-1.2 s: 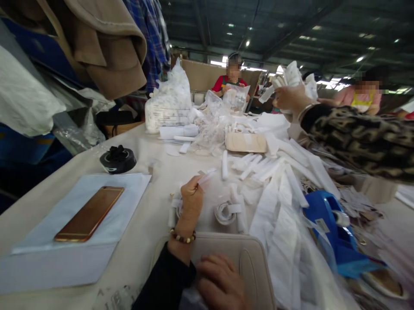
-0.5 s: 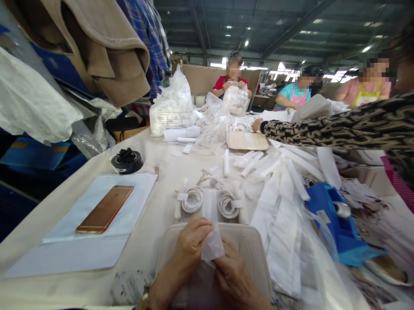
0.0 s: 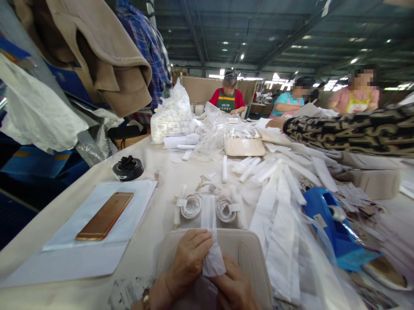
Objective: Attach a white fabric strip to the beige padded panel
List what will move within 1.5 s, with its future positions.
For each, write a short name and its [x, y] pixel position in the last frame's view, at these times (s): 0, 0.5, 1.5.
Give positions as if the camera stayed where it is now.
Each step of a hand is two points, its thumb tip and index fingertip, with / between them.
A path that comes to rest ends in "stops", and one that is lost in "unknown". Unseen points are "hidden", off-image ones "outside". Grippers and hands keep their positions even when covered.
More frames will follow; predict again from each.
white translucent fabric strip: [211, 241] [212, 248] [209, 255]
left hand: [210, 246]/[216, 242] [210, 256]/[218, 255] [196, 263]/[215, 261]
right hand: [221, 281]/[199, 269] [221, 281]/[211, 269] [229, 284]/[210, 283]

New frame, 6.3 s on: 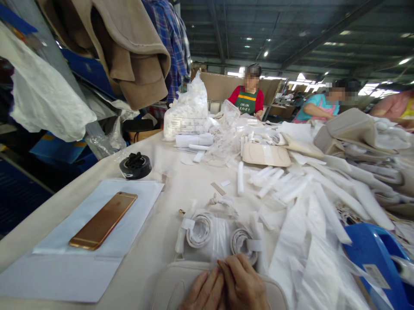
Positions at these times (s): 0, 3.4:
left hand: [222, 302]/[226, 287] [225, 303]/[226, 274]
right hand: [226, 263]/[222, 273] [280, 309]/outside

